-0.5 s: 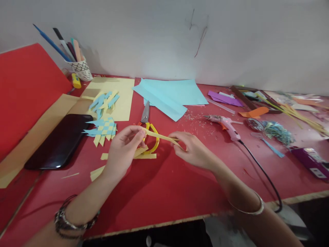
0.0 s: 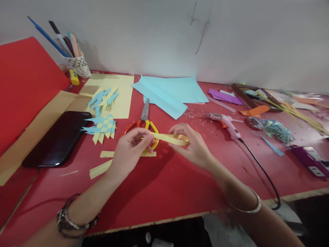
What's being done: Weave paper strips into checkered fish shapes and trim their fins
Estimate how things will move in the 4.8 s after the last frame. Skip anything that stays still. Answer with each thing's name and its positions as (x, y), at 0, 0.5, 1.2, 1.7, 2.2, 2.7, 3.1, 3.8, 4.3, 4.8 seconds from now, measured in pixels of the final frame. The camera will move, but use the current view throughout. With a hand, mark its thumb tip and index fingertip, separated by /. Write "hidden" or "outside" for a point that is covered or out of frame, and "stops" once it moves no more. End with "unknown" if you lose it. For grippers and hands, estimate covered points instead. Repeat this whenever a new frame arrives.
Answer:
yellow paper strip: (169, 139) (164, 143) (164, 144) (164, 143) (166, 139) (165, 128) (162, 126) (162, 124) (169, 138) (162, 143)
left hand: (152, 136)/(151, 139) (158, 140)/(157, 143) (160, 141)/(159, 142) (159, 141)/(160, 144) (153, 135)/(152, 139) (140, 126)/(140, 130) (136, 125)/(138, 129) (137, 124)/(137, 129) (151, 135)/(150, 138) (158, 141)/(156, 144)
right hand: (169, 144)/(172, 137) (167, 144)/(171, 152) (168, 146)/(172, 154) (169, 146)/(173, 154) (172, 143)/(174, 147) (179, 130)/(180, 132) (184, 124)/(188, 133) (187, 121)/(192, 125) (176, 136)/(175, 132) (165, 144)/(170, 152)

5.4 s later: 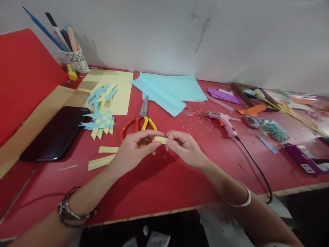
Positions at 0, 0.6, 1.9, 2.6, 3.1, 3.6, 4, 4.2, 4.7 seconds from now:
yellow paper strip: (161, 140) (162, 141) (161, 138) (159, 125) (158, 123) (159, 134) (167, 152) (159, 161) (129, 161)
left hand: (161, 143)/(163, 136) (162, 143)/(164, 136) (153, 137)/(155, 136) (132, 122)/(135, 121) (130, 121)/(130, 120) (142, 124)/(145, 119) (163, 155)/(152, 173) (144, 166)/(138, 182) unknown
right hand: (166, 141)/(172, 150) (166, 140)/(177, 149) (166, 137)/(168, 137) (174, 128)/(175, 134) (182, 119)/(181, 134) (175, 129)/(183, 145) (170, 144)/(179, 160) (170, 148)/(180, 165) (153, 144)/(163, 159)

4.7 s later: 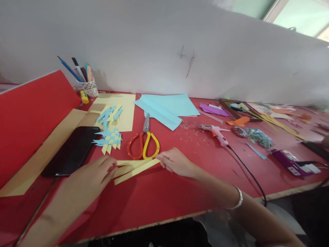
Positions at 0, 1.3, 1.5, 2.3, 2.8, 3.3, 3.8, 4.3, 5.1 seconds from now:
yellow paper strip: (138, 170) (144, 168) (144, 168) (149, 164) (144, 173) (148, 158) hidden hidden (142, 152)
yellow paper strip: (131, 163) (131, 163) (131, 163) (150, 156) (137, 154) (145, 152) (139, 149) stops
yellow paper strip: (126, 169) (126, 169) (126, 169) (115, 164) (136, 161) (143, 155) (136, 154) stops
red and yellow scissors: (145, 136) (145, 136) (145, 136) (148, 131) (146, 123) stops
long light blue paper sheet: (159, 113) (159, 116) (165, 116) (179, 116) (177, 128) (175, 134) (165, 136) (164, 151) (159, 177)
right hand: (157, 155)/(166, 168) (171, 118)/(168, 115) (178, 115)/(175, 115) (205, 126)/(200, 127) (201, 138)/(197, 137) (195, 145)/(193, 142) (182, 155)/(182, 143) (178, 169)/(169, 164) (164, 169)/(165, 177)

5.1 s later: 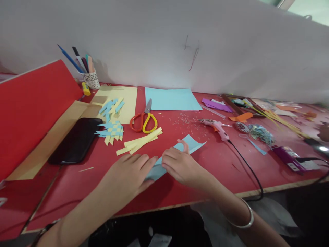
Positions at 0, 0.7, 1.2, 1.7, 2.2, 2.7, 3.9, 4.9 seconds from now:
long light blue paper sheet: (160, 167) (158, 161) (155, 172) (156, 169) (153, 168) (152, 164) (157, 167) (143, 181)
left hand: (147, 176)/(153, 163) (143, 169)/(143, 174) (147, 170)/(145, 177) (147, 162)/(140, 174) (125, 163)/(112, 176) (129, 167)/(123, 176) (92, 164)/(105, 160) (119, 167)/(110, 180)
right hand: (165, 160)/(166, 168) (158, 166)/(160, 171) (156, 167)/(161, 171) (167, 163)/(168, 170) (197, 153)/(196, 160) (180, 153)/(178, 150) (191, 158)/(194, 166) (206, 152)/(205, 159)

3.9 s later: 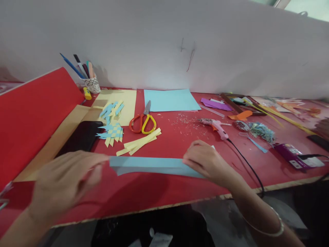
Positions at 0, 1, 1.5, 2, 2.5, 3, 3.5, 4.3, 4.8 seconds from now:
long light blue paper sheet: (154, 166) (141, 179) (167, 149) (163, 157) (162, 171) (168, 178) (162, 186) stops
left hand: (92, 164)/(105, 160) (117, 166)/(110, 179) (150, 143)/(150, 151) (168, 144)/(171, 151) (144, 121)/(147, 123) (154, 133)/(155, 135) (152, 130)/(152, 134) (150, 130)/(147, 141) (150, 131)/(146, 141)
right hand: (187, 157)/(191, 165) (203, 151)/(203, 158) (183, 136)/(178, 127) (170, 128)/(176, 129) (165, 147)/(167, 146) (159, 125)/(163, 129) (153, 128)/(155, 133) (151, 132)/(156, 139) (147, 134)/(153, 141)

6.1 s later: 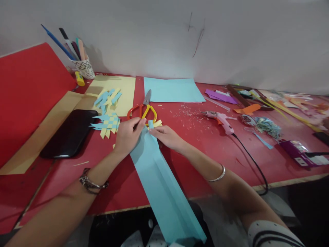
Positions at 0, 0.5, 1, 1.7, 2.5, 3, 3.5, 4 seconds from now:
long light blue paper sheet: (160, 183) (160, 180) (160, 179) (161, 176) (160, 169) (159, 167) (158, 160) (156, 144)
left hand: (145, 120)/(137, 132) (141, 118)/(134, 130) (141, 117)/(132, 130) (137, 116)/(129, 129) (132, 113)/(124, 126) (130, 112)/(123, 126) (122, 109)/(116, 123) unknown
right hand: (148, 130)/(155, 139) (149, 128)/(155, 140) (148, 132)/(155, 142) (149, 138)/(149, 143) (149, 134)/(160, 144) (149, 137)/(162, 145) (155, 130)/(160, 143) (156, 130)/(164, 139)

